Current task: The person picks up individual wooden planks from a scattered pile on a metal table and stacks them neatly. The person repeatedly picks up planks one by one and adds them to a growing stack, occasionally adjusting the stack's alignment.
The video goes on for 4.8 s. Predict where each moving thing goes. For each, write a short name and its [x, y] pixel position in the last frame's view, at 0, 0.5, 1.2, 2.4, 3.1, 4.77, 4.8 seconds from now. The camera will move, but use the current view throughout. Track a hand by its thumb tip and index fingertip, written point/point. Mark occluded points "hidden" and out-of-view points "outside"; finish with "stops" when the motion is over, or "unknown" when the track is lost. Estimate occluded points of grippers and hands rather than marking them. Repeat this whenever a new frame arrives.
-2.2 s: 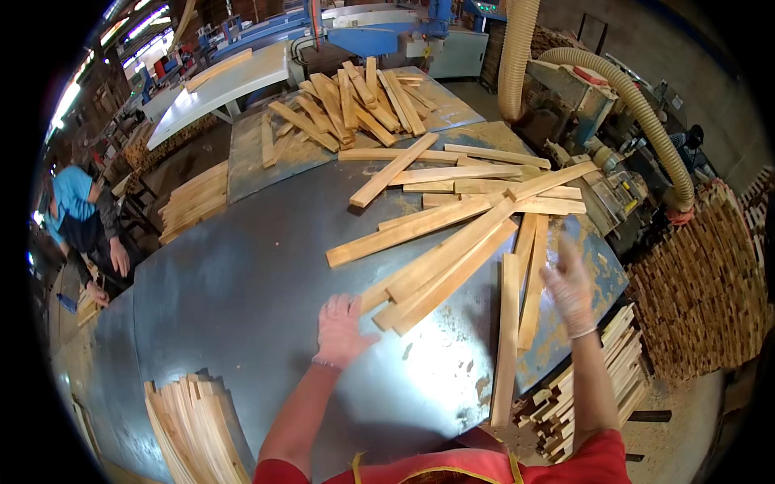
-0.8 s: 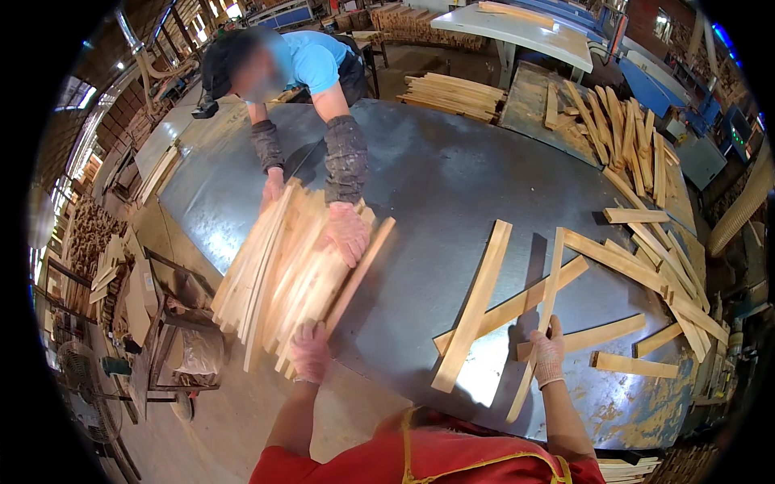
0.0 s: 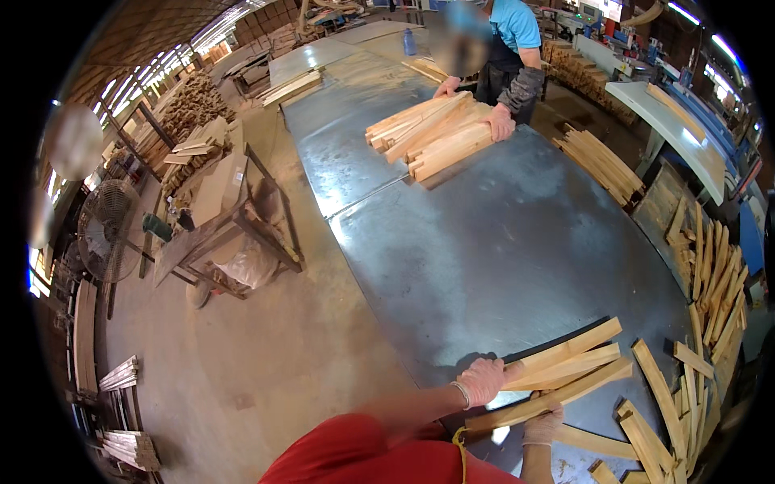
stack of wooden planks: [561, 359] [522, 341] [458, 313] [459, 331] [466, 323] [437, 318] [437, 318]
pair of wooden planks: hidden [652, 439] [651, 433] [472, 340] hidden hidden hidden
wooden plank: hidden hidden hidden [635, 427] [649, 434] [497, 370] [495, 368]
left hand: [489, 385]/[515, 358] [472, 388]/[481, 350] [466, 376]/[478, 338] [437, 360]/[423, 331] [422, 349]/[430, 320] [408, 385]/[425, 367] [405, 379]/[423, 363]
right hand: [551, 400]/[553, 387] [474, 382]/[486, 372] [635, 438]/[654, 414] [460, 342]/[455, 335] [605, 426]/[618, 409] [508, 349]/[517, 347] [505, 349]/[513, 346]

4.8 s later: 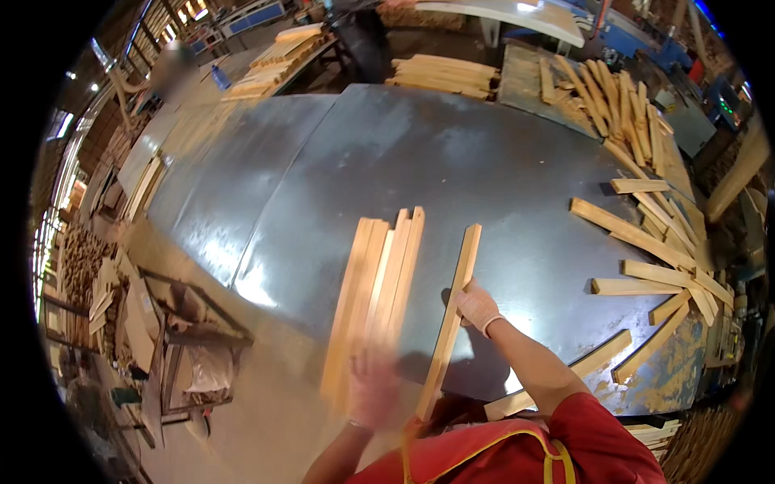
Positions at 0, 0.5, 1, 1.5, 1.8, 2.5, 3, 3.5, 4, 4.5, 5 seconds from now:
wooden plank: [636, 287] [636, 287] [600, 307] [479, 312] hidden hidden hidden hidden hidden hidden hidden
wooden plank: [656, 273] [656, 273] [656, 273] [637, 283] [552, 288] hidden hidden hidden hidden hidden hidden
wooden plank: [564, 376] [564, 376] [564, 376] [564, 376] [564, 376] [564, 370] [542, 346] hidden hidden hidden hidden
wooden plank: hidden hidden hidden hidden [686, 283] [686, 283] [630, 274] [594, 298] [512, 307] hidden hidden
wooden plank: hidden hidden hidden hidden hidden [695, 282] [695, 282] [695, 282] [695, 282] [633, 289] [493, 316]
left hand: [388, 379]/[390, 356] [332, 342]/[326, 340] [528, 350]/[528, 310] [453, 368]/[445, 336] [399, 353]/[387, 326] [466, 382]/[464, 352] [510, 387]/[510, 363] [417, 361]/[403, 334] [446, 368]/[436, 344] [507, 362]/[494, 336] [423, 379]/[419, 365]
right hand: [453, 293]/[460, 285] [482, 301]/[484, 275] [565, 315]/[562, 281] [622, 295]/[625, 279] [546, 275]/[547, 274] [578, 369]/[570, 350] [628, 289]/[629, 269] [558, 313]/[562, 293] [577, 288]/[581, 267] [555, 330]/[547, 327] [620, 323]/[626, 307]

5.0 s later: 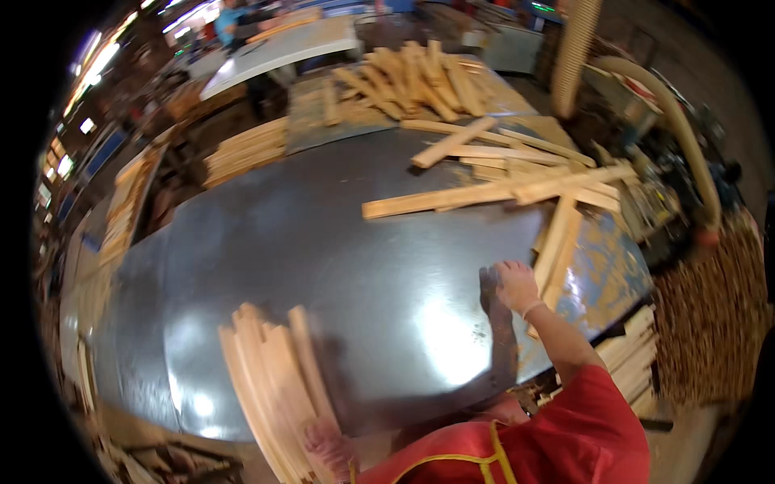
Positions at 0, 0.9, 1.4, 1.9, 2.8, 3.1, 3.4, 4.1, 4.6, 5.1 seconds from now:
stack of wooden planks: [272, 393] [272, 393] [272, 393] [282, 397] [286, 401] stops
wooden plank: [551, 246] [451, 314] [316, 381] hidden hidden hidden hidden hidden hidden hidden
wooden plank: [572, 184] [498, 239] [364, 356] hidden hidden hidden hidden hidden hidden hidden
wooden plank: hidden [506, 226] [506, 226] [506, 226] [397, 300] [328, 358] hidden hidden hidden hidden
wooden plank: [438, 198] [438, 198] [438, 198] [438, 198] [422, 214] [382, 353] hidden hidden hidden hidden
wooden plank: hidden hidden hidden hidden hidden [527, 225] [527, 225] [500, 243] [414, 325] hidden
left hand: [341, 432]/[328, 423] [421, 384]/[410, 363] [360, 445]/[341, 432] [354, 430]/[338, 416] [413, 388]/[400, 385] [379, 397]/[365, 391] [360, 424]/[342, 408] [435, 367]/[416, 335] [428, 406]/[418, 393] [398, 431]/[370, 413]
right hand: [501, 285]/[498, 267] [502, 256]/[503, 239] [368, 338]/[372, 343] [429, 283]/[416, 265] [440, 229]/[430, 209] [387, 364]/[392, 349] [357, 400]/[350, 389] [473, 278]/[461, 269] [457, 304]/[461, 286] [369, 382]/[362, 366]

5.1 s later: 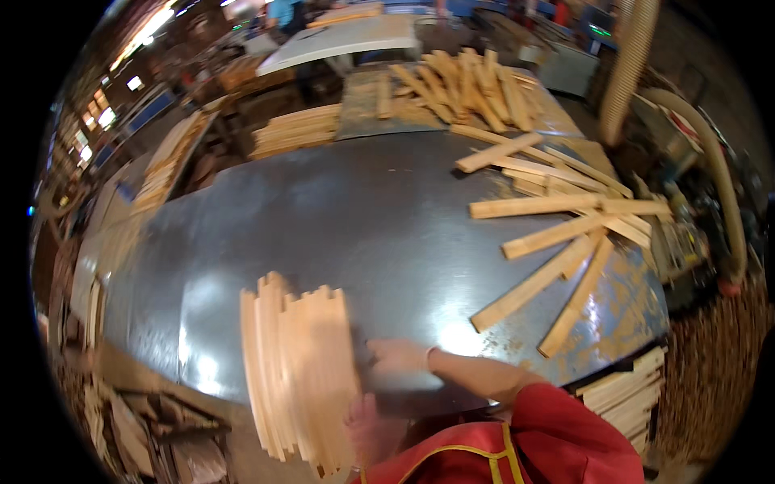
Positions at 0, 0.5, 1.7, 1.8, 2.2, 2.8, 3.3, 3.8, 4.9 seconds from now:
stack of wooden planks: [300, 373] [300, 373] [310, 380] [310, 375] [364, 360] [329, 245] [357, 351] [337, 361] [261, 342]
wooden plank: [533, 286] [533, 285] [362, 355] hidden hidden hidden hidden hidden hidden
wooden plank: hidden hidden hidden hidden hidden hidden hidden [379, 356] [400, 276]
left hand: [394, 420]/[371, 397] [458, 384]/[452, 353] [305, 469]/[299, 470] [314, 467]/[322, 465] [347, 402]/[333, 402] [309, 300]/[279, 283] [322, 386]/[321, 373] [259, 403]/[263, 402] [252, 441]/[268, 434]
right hand: [378, 367]/[374, 351] [505, 284]/[498, 276] [354, 351]/[372, 348] [360, 350]/[374, 341] [376, 329]/[388, 309] [371, 245]/[386, 206] [414, 375]/[413, 342] [360, 374]/[389, 354] [413, 302]/[420, 275]

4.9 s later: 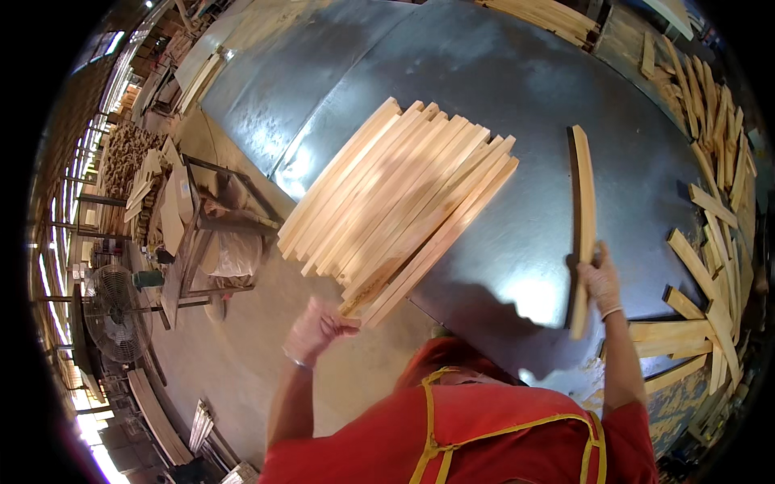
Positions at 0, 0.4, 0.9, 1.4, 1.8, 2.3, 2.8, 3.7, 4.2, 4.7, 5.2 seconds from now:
stack of wooden planks: [394, 208] [394, 208] [394, 208] [394, 208] [394, 208] [394, 208] [431, 203] [436, 209] [412, 217] [422, 216] [422, 216]
wooden plank: [584, 230] [466, 237] hidden hidden hidden hidden hidden hidden hidden hidden hidden
wooden plank with dark edge: [418, 236] [443, 189] [515, 360] [595, 470] [568, 481] hidden hidden hidden hidden hidden hidden
wooden plank: hidden hidden [668, 328] [668, 328] [670, 337] [601, 307] [501, 269] hidden hidden hidden hidden
wooden plank: hidden hidden [660, 359] [660, 359] [660, 359] [660, 359] [655, 370] [594, 329] [483, 239] hidden hidden
wooden plank: hidden hidden hidden hidden hidden [661, 344] [661, 344] [608, 283] [469, 232] hidden hidden
wooden plank: hidden hidden hidden hidden hidden hidden hidden [646, 187] [646, 187] [646, 187] [614, 152]
wooden plank: hidden hidden hidden hidden hidden hidden hidden hidden [736, 280] [736, 280] [709, 244]
wooden plank: hidden hidden hidden hidden hidden hidden hidden hidden [698, 298] [675, 288] [620, 334]
wooden plank: hidden hidden hidden hidden hidden hidden hidden [648, 287] [648, 287] [634, 310] [604, 336]
left hand: [327, 303]/[348, 298] [386, 262]/[414, 247] [413, 311]/[452, 306] [610, 280]/[626, 240] [608, 322]/[629, 289] [496, 319]/[507, 295] [441, 292]/[452, 261] [544, 333]/[558, 303] [435, 313]/[431, 277] [512, 281]/[509, 238] [558, 208]/[550, 177]
right hand: [579, 264]/[597, 243] [424, 288]/[450, 265] [523, 390]/[544, 357] [554, 483]/[553, 482] [572, 475]/[562, 481] [608, 421]/[616, 419] [661, 357]/[664, 364] [569, 335]/[574, 312] [469, 257]/[466, 248] [576, 291]/[598, 269] [655, 250]/[659, 227]

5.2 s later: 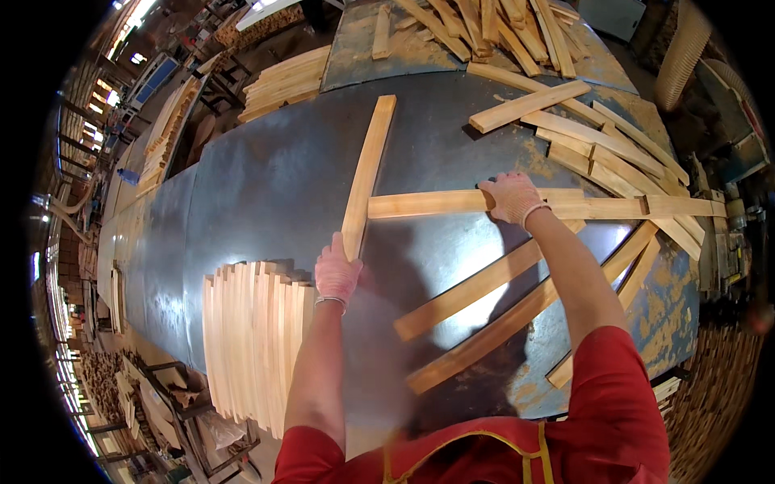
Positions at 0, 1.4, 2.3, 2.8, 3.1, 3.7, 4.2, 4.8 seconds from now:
stack of wooden planks: [257, 345] [257, 345] [257, 345] [273, 346] [279, 349] stops
wooden plank: [484, 284] [484, 284] [484, 284] [484, 284] [484, 284] [454, 315] [381, 337] hidden
wooden plank: hidden [538, 237] [384, 323] hidden hidden hidden hidden hidden
wooden plank: hidden [661, 221] [464, 328] [316, 366] hidden hidden hidden hidden
wooden plank: hidden hidden [571, 254] [571, 254] [567, 246] [495, 292] [407, 377] [348, 383]
wooden plank: hidden hidden hidden [574, 269] [574, 269] [574, 269] [574, 269] [560, 253]
left hand: [359, 265]/[338, 243] [402, 385]/[385, 354] [382, 394]/[371, 373] [341, 403]/[318, 385] [432, 414]/[409, 376] [395, 407]/[389, 389] [376, 448]/[368, 426] [453, 402]/[447, 374]
right hand: [496, 213]/[487, 186] [515, 254]/[504, 224] [459, 293]/[462, 288] [362, 364]/[367, 358] [562, 254]/[560, 227] [505, 250]/[500, 239] [417, 343]/[418, 346] [542, 249]/[538, 222]

